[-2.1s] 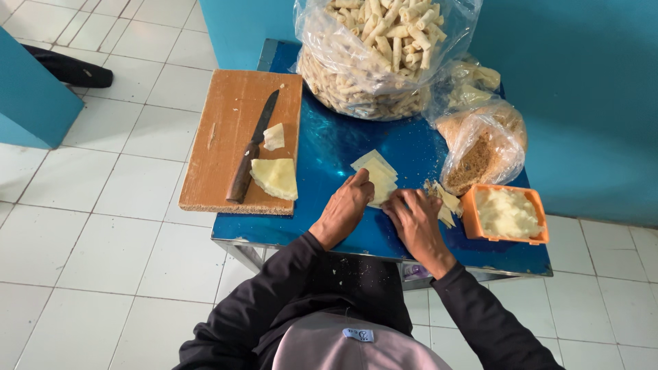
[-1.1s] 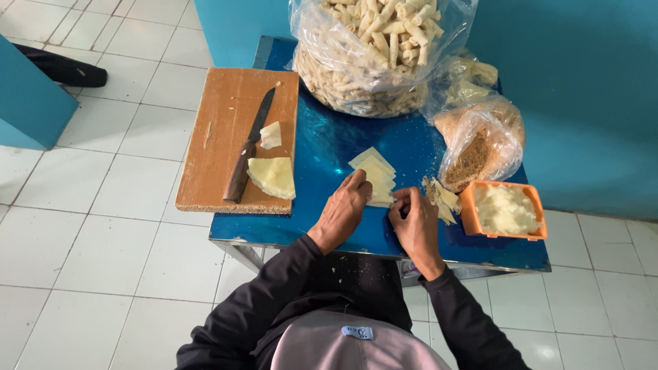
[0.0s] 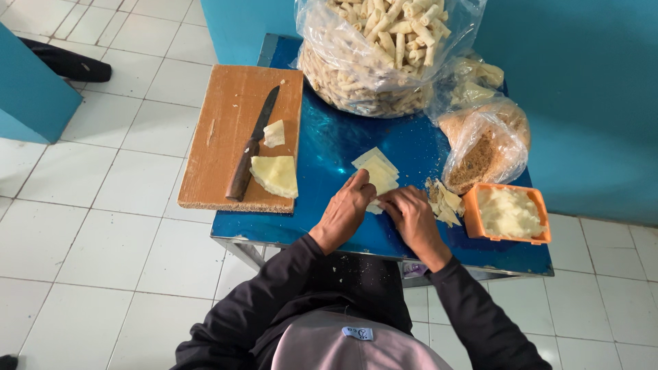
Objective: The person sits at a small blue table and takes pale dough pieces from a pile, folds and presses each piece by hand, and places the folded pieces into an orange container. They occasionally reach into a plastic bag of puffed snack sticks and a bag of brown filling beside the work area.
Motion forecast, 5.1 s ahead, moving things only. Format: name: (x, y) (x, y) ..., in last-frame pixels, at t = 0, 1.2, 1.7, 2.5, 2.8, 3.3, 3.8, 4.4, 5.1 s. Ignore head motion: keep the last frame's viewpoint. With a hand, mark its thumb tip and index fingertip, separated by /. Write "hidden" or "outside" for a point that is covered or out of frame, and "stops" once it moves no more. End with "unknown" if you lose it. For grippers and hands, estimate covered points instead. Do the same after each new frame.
thin pale dough wrapper: (376, 203) (387, 153) (447, 96) hidden hidden hidden hidden hidden hidden
left hand: (365, 200)/(368, 197) (367, 202)/(360, 175) (370, 199)/(362, 174) (361, 199)/(355, 188) (359, 197)/(359, 188) (360, 195)/(352, 180) (359, 194)/(351, 185) (366, 194)/(364, 188) (366, 197)/(371, 196)
right hand: (380, 205)/(381, 198) (406, 172)/(378, 146) (443, 103)/(463, 76) (484, 166)/(481, 167) (480, 163)/(474, 160) (375, 193)/(377, 187) (408, 207)/(400, 193) (389, 205)/(387, 200) (385, 209)/(385, 200)

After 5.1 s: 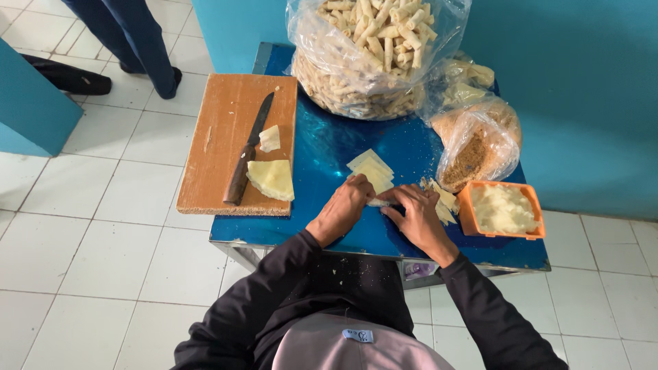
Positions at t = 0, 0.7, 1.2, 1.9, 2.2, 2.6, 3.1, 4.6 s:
left hand: (364, 199)/(369, 198) (364, 200)/(370, 190) (361, 199)/(368, 186) (358, 191)/(364, 182) (357, 202)/(364, 190) (371, 231)/(374, 216) (374, 234)/(373, 221) (370, 210)/(367, 208)
right hand: (383, 210)/(383, 202) (376, 203)/(378, 199) (377, 193)/(382, 192) (385, 207)/(387, 204) (382, 219)/(384, 215) (385, 225)/(382, 217) (391, 220)/(396, 218) (378, 213)/(381, 210)

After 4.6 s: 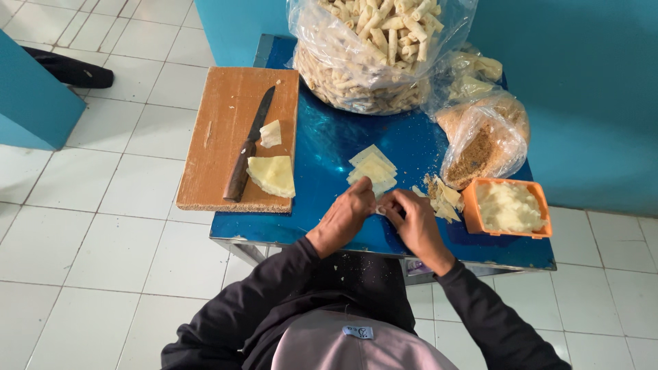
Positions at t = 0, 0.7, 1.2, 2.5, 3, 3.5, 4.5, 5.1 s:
thin pale dough wrapper: (377, 208) (379, 204) (381, 193) (392, 84) hidden hidden hidden hidden
left hand: (372, 206)/(370, 204) (373, 206)/(373, 199) (372, 192)/(377, 189) (397, 100)/(376, 100) (376, 145)/(362, 122) (357, 182)/(351, 170) (363, 175)/(363, 167) (365, 180)/(366, 168)
right hand: (380, 209)/(384, 206) (382, 209)/(385, 200) (397, 206)/(387, 194) (483, 144)/(473, 142) (474, 149)/(469, 152) (374, 174)/(376, 175) (395, 180)/(403, 178) (392, 177)/(387, 170)

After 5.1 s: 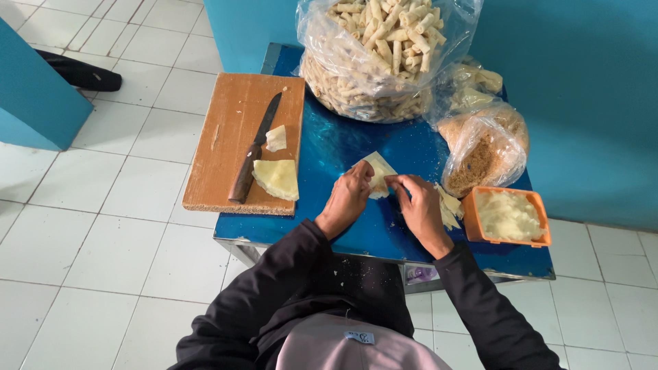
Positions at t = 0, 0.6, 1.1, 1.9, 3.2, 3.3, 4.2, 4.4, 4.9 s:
left hand: (367, 186)/(368, 175) (370, 186)/(372, 183) (373, 188)/(370, 183) (360, 173)/(364, 167) (366, 182)/(357, 166) (366, 182)/(357, 169) (365, 176)/(360, 163) (368, 173)/(364, 161) (372, 184)/(377, 167)
right hand: (393, 184)/(389, 178) (387, 177)/(389, 176) (381, 185)/(381, 182) (391, 190)/(382, 178) (506, 87)/(502, 102) (493, 145)/(483, 148) (401, 168)/(399, 167) (375, 174)/(374, 173) (405, 189)/(390, 176)

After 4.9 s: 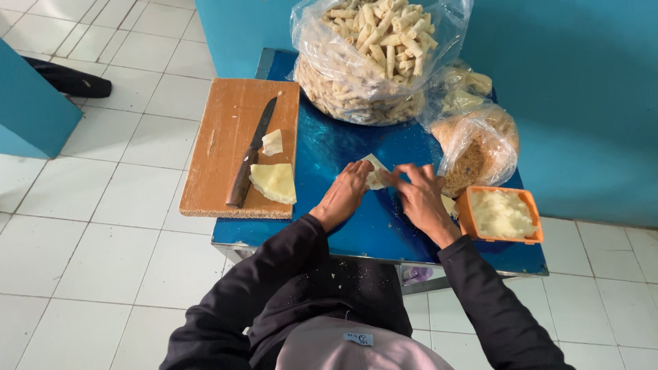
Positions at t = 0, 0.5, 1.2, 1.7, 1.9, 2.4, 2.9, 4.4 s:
thin pale dough wrapper: (375, 177) (378, 176) (373, 176) (372, 176) (372, 173) (376, 171) (374, 158) hidden
left hand: (367, 186)/(372, 169) (366, 184)/(370, 173) (371, 187)/(374, 177) (360, 175)/(366, 173) (370, 176)/(367, 174) (362, 167)/(363, 168) (360, 170)/(360, 160) (361, 171)/(361, 148)
right hand: (400, 191)/(384, 177) (392, 180)/(399, 179) (379, 176)/(382, 173) (374, 179)/(376, 174) (374, 180)/(376, 174) (382, 176)/(377, 171) (392, 164)/(373, 144) (469, 164)/(465, 165)

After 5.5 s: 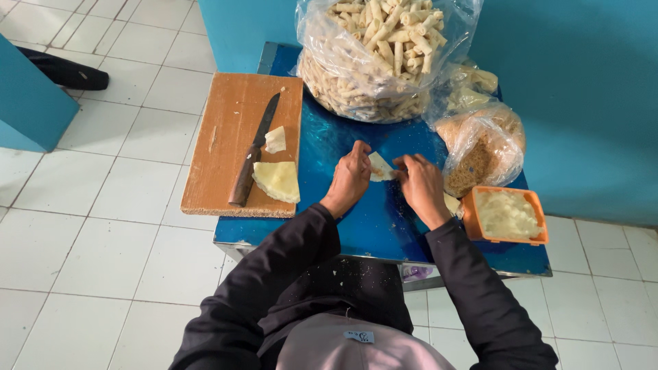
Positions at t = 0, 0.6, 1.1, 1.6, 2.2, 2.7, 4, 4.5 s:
stack of pale dough wrappers: (277, 180) (277, 180) (277, 180) (277, 180) (277, 180) (277, 180) (319, 187) (418, 193)
left hand: (367, 166)/(368, 149) (373, 183)/(373, 167) (373, 185)/(376, 167) (369, 158)/(371, 158) (369, 163)/(370, 163) (367, 153)/(372, 140) (319, 188)/(316, 167) (364, 187)/(362, 169)
right hand: (392, 171)/(397, 164) (390, 167)/(397, 165) (386, 175)/(379, 169) (378, 158)/(381, 156) (377, 170)/(379, 166) (391, 167)/(381, 154) (322, 193)/(327, 162) (415, 196)/(421, 183)

